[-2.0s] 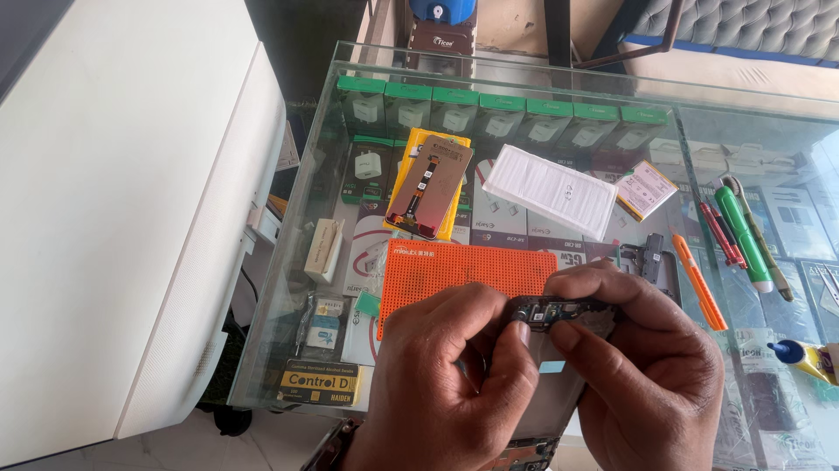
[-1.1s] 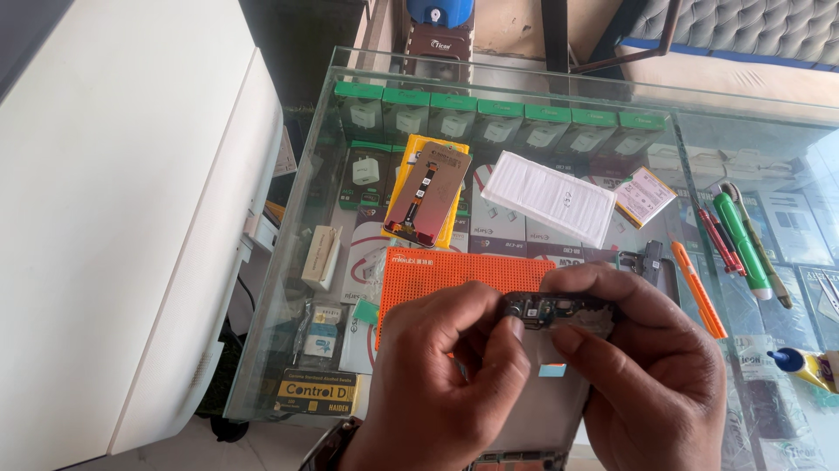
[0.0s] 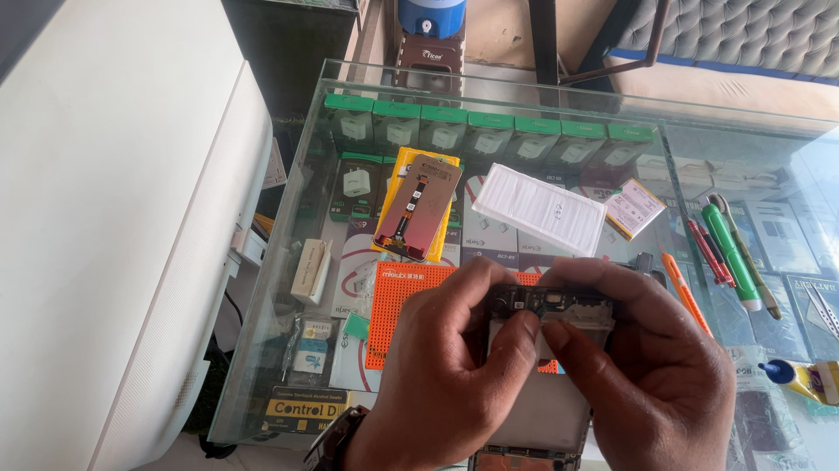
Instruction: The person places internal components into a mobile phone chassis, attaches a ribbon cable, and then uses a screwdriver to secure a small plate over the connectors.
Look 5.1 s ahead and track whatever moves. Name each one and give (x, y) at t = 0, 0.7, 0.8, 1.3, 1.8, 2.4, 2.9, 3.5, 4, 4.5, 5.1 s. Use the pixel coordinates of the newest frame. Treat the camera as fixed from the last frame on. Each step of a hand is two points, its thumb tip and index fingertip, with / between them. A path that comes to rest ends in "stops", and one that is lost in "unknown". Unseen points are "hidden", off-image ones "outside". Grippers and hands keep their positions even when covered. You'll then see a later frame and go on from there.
open phone chassis: (541, 387) (539, 376) (541, 374) (544, 371) (543, 370) (543, 364) (541, 363) (558, 366) (563, 365) (553, 347) (548, 356)
left hand: (528, 323)/(522, 312) (524, 308)/(523, 304) (523, 305)/(520, 300) (524, 301)/(523, 291) (532, 303)/(526, 291) (525, 317)/(525, 293) (515, 311)/(525, 297) (527, 314)/(525, 309) (529, 322)/(527, 302) (527, 303)/(529, 281) (520, 333)/(535, 295)
right hand: (556, 328)/(567, 270) (555, 326)/(566, 268) (554, 325)/(566, 266) (557, 321)/(567, 265) (557, 321)/(569, 265) (568, 319)/(582, 262) (564, 321)/(577, 262) (558, 320)/(570, 270) (560, 319)/(569, 272) (548, 310)/(563, 255) (550, 318)/(568, 263)

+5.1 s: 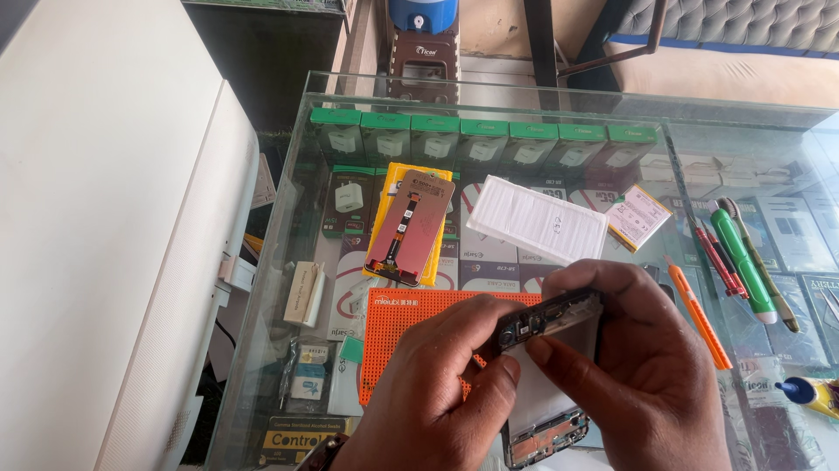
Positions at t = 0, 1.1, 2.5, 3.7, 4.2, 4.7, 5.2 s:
open phone chassis: (541, 386) (518, 379) (477, 327) (445, 349) stops
left hand: (510, 365)/(527, 322) (499, 330)/(503, 280) (401, 340)/(379, 291) (400, 386)/(401, 308) (399, 385)/(400, 314) (402, 382)/(405, 322) (404, 382)/(407, 324)
right hand: (543, 343)/(562, 283) (536, 323)/(551, 287) (546, 361)/(542, 313) (770, 369)/(759, 350) (670, 407)/(681, 399) (669, 408)/(677, 401) (661, 421)/(681, 426)

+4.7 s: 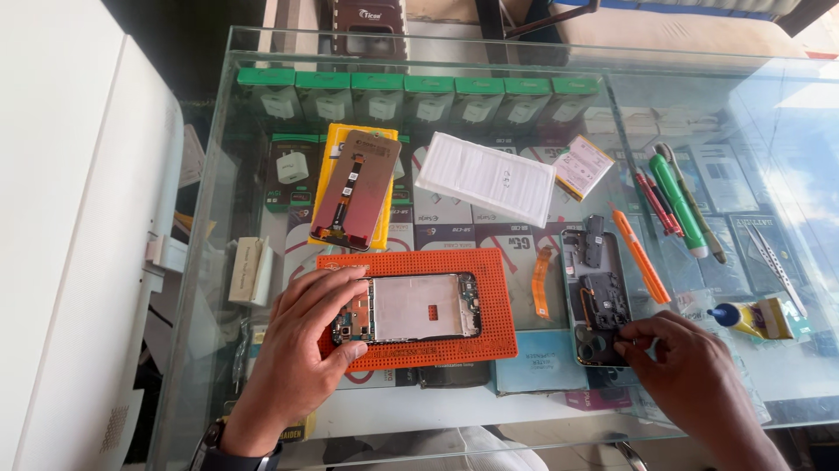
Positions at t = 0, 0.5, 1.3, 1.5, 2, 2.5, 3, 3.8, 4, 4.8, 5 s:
small dark phone component: (619, 343) (615, 349) (471, 318) stops
left hand: (364, 347)/(362, 287) (366, 347)/(364, 288) (365, 347)/(359, 285) (364, 346)/(358, 284) (365, 348)/(359, 284) (366, 348)/(360, 285) (365, 345)/(361, 287) (365, 349)/(358, 281) (365, 342)/(358, 281) (361, 330)/(352, 278) (360, 328)/(350, 276)
right hand: (619, 344)/(626, 337) (613, 357)/(630, 359) (484, 326)/(474, 316) (478, 328)/(470, 306) (471, 331)/(466, 305) (488, 336)/(477, 325) (519, 348)/(469, 318) (645, 315)/(646, 304) (634, 325)/(631, 305) (605, 308)/(605, 284) (574, 306)/(572, 283)

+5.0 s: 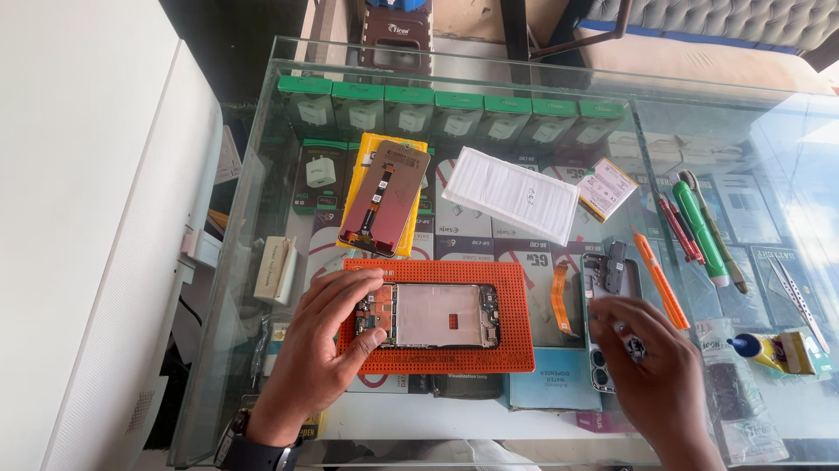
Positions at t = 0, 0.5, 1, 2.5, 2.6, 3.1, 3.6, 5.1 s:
orange ribbon cable: (557, 297) (555, 309) (492, 296) (419, 324) (421, 322) (419, 305) (418, 312) (422, 315)
left hand: (386, 332)/(379, 280) (378, 327)/(375, 279) (416, 347)/(412, 310) (395, 296)/(393, 308) (393, 300)/(393, 310) (403, 309)/(400, 312) (369, 343)/(382, 312) (386, 358)/(390, 321)
right hand: (597, 326)/(595, 303) (579, 272)/(568, 260) (525, 273)/(520, 262) (442, 352)/(443, 325) (451, 339)/(453, 316) (459, 324)/(462, 313) (460, 310)/(457, 301) (451, 316)/(451, 310)

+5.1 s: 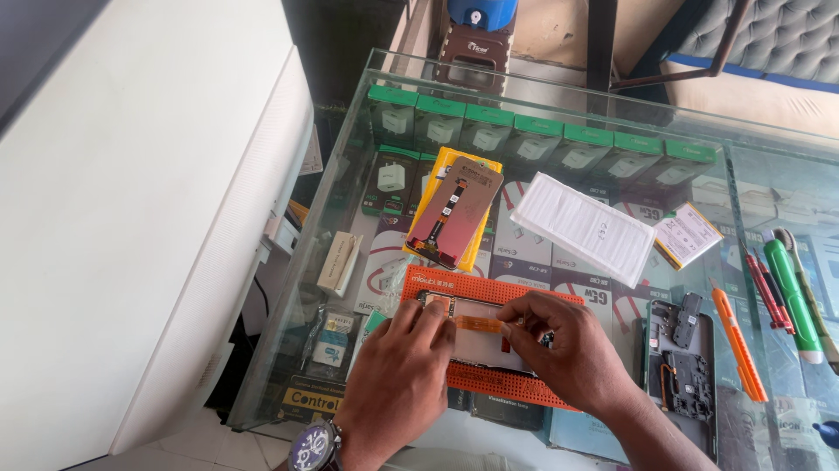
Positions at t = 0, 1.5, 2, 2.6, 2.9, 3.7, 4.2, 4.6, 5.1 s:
orange ribbon cable: (480, 324) (479, 329) (481, 325) (480, 324) (478, 322) (492, 320) (517, 313) stops
left hand: (436, 360)/(444, 325) (430, 359)/(439, 334) (437, 361)/(446, 324) (435, 341)/(446, 321) (432, 342)/(446, 318) (462, 348)/(465, 317) (512, 368)/(511, 323) (520, 364)/(520, 328) (523, 369)/(516, 327)
right hand: (504, 330)/(504, 324) (507, 337)/(504, 329) (509, 334)/(507, 325) (509, 329)/(504, 321) (509, 327)/(505, 321) (530, 325)/(525, 313) (553, 325)/(546, 315) (563, 328)/(552, 314) (554, 337)/(541, 315)

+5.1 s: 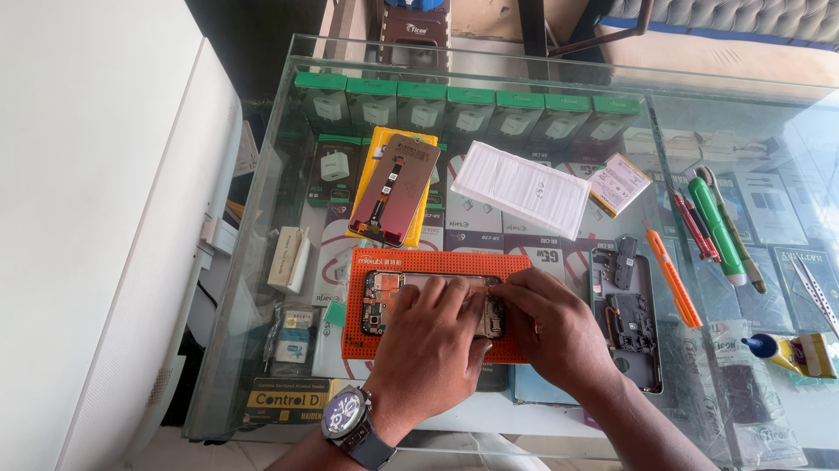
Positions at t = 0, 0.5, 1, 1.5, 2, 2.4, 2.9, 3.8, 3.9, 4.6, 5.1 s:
left hand: (482, 346)/(472, 305) (473, 346)/(470, 301) (476, 349)/(472, 296) (485, 345)/(481, 294) (481, 347)/(476, 295) (480, 347)/(476, 291) (481, 345)/(478, 289) (484, 345)/(480, 291) stops
right hand: (510, 311)/(496, 290) (509, 323)/(493, 290) (519, 319)/(488, 296) (525, 297)/(508, 286) (517, 298)/(502, 287) (519, 299)/(503, 286) (518, 301)/(499, 283) (519, 314)/(491, 294) (528, 306)/(487, 292) (523, 295)/(498, 278) (503, 321)/(491, 286)

